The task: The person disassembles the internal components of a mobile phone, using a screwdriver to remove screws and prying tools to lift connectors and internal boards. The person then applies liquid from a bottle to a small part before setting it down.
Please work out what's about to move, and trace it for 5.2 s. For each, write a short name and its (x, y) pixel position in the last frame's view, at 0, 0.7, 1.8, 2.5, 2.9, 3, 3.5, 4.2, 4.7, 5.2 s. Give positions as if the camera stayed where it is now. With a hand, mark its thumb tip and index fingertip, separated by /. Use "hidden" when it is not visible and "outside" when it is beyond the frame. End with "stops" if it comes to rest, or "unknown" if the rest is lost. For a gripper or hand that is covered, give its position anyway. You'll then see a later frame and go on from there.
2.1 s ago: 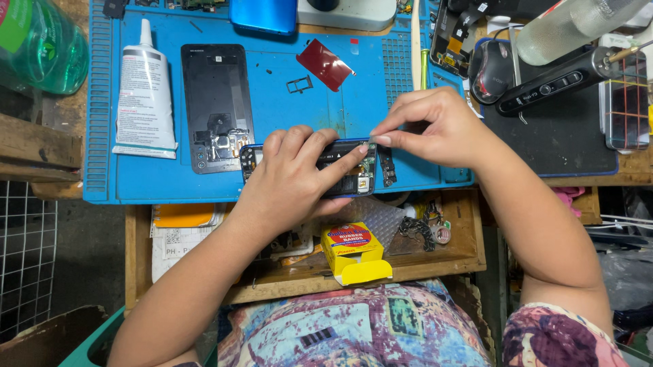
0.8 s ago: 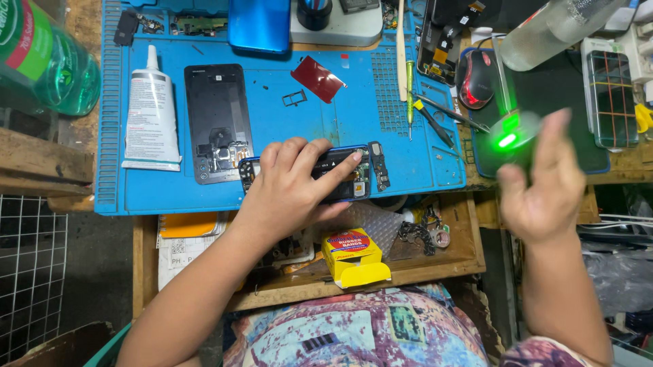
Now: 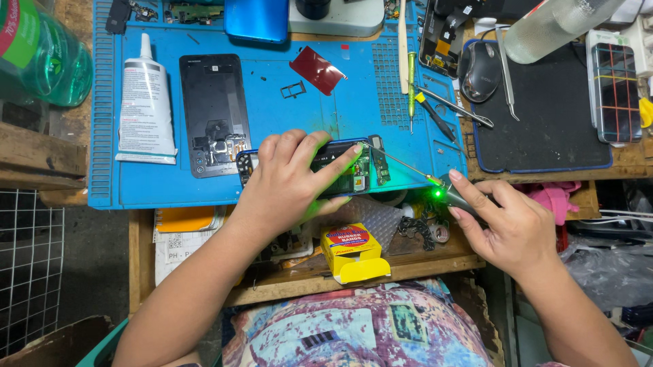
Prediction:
black cordless rotary tool with green light: (463, 200) (459, 199) (455, 198) (461, 195) (455, 194) (454, 194) (456, 201) (453, 211) (442, 204) (453, 205)
right hand: (453, 208)/(453, 173) (447, 208)/(448, 174) (447, 212)/(449, 173) (453, 216)/(452, 154) (435, 216)/(467, 153) (433, 221)/(468, 154) (429, 228)/(471, 162) (421, 245)/(468, 176) (430, 215)/(433, 172) (441, 217)/(437, 182)

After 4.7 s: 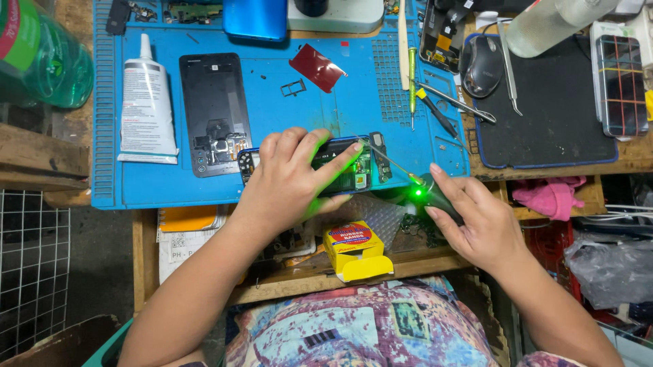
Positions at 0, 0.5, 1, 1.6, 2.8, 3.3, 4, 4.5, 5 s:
black cordless rotary tool with green light: (444, 199) (455, 201) (461, 201) (465, 200) (491, 180) (499, 161) (494, 159) (494, 167) (486, 176)
right hand: (432, 210)/(434, 167) (443, 212)/(438, 178) (446, 211)/(442, 178) (449, 210)/(444, 176) (477, 199)/(454, 164) (487, 175)/(457, 154) (478, 171)/(452, 154) (476, 183)/(460, 158) (473, 190)/(454, 163)

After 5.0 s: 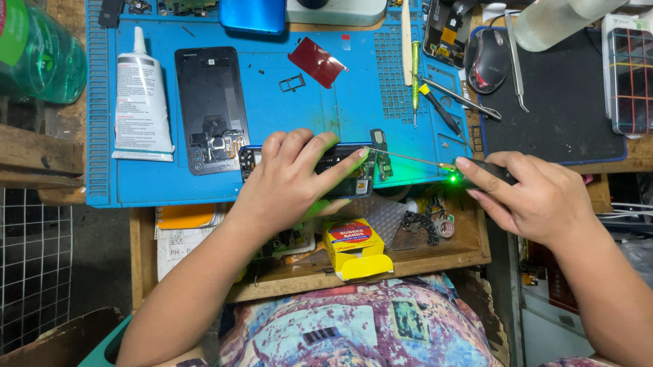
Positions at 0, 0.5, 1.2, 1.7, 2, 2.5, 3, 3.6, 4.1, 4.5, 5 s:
right hand: (476, 190)/(457, 162) (478, 189)/(463, 161) (461, 199)/(454, 165) (463, 195)/(453, 164) (463, 195)/(455, 163) (463, 195)/(455, 163) (466, 195)/(457, 163) (471, 195)/(457, 163) (476, 192)/(459, 162) (478, 189)/(460, 159) (479, 187)/(458, 157)

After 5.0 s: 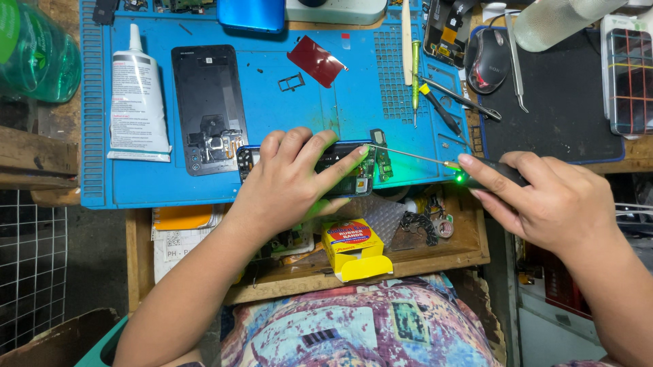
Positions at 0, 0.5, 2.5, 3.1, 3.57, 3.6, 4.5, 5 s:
black cordless rotary tool with green light: (498, 176) (496, 176) (495, 174) (494, 173) (494, 172) (494, 172) (492, 164) (497, 167)

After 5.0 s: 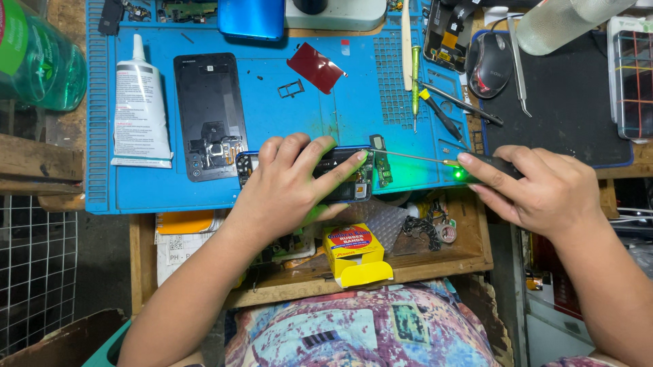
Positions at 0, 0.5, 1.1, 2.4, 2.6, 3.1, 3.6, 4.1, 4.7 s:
black cordless rotary tool with green light: (496, 171) (495, 181) (471, 210) (413, 240) (415, 241) (405, 245) (399, 247) (404, 253) (399, 235)
left hand: (342, 208)/(361, 155) (342, 207)/(361, 156) (341, 206)/(360, 156) (341, 209)/(362, 155) (339, 208)/(362, 155) (340, 210)/(362, 156) (340, 210)/(362, 155) (339, 210)/(351, 155) (339, 209)/(344, 154)
right hand: (478, 184)/(460, 157) (476, 189)/(458, 163) (458, 219)/(462, 178) (421, 201)/(404, 188) (427, 194)/(409, 172) (430, 188)/(409, 183) (426, 192)/(404, 186) (411, 232)/(405, 189) (383, 251)/(380, 216)

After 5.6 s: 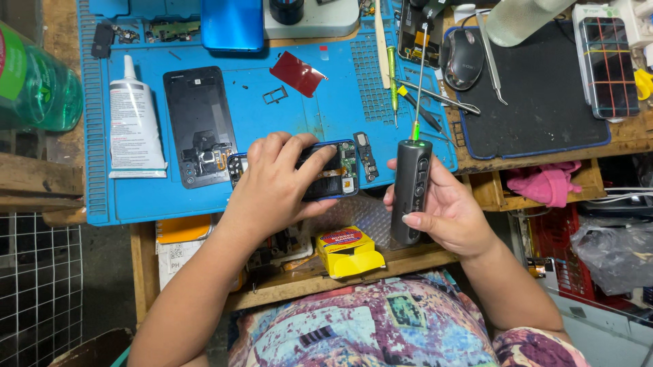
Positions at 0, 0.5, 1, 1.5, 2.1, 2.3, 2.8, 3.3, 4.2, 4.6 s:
black cordless rotary tool with green light: (411, 190) (419, 185) (437, 192) (563, 121) (563, 45) (563, 44) (542, 52) stops
long metal tweezers: (440, 97) (440, 97) (440, 97) (440, 97) (440, 97) (440, 97) (440, 97) (440, 97) (440, 97) (380, 99)
left hand: (329, 204)/(329, 149) (331, 204)/(331, 152) (329, 202)/(336, 150) (330, 201)/(335, 149) (330, 203)/(331, 149) (330, 203)/(323, 147) (330, 207)/(318, 144) (328, 205)/(321, 147) (328, 209)/(318, 143) (331, 211)/(306, 120)
right hand: (408, 219)/(405, 150) (425, 191)/(421, 140) (445, 192)/(443, 143) (560, 125)/(597, 94) (554, 43)/(610, 19) (547, 60)/(613, 23) (398, 153)/(394, 146) (343, 162)/(344, 150) (344, 169)/(350, 159) (396, 111)/(384, 100)

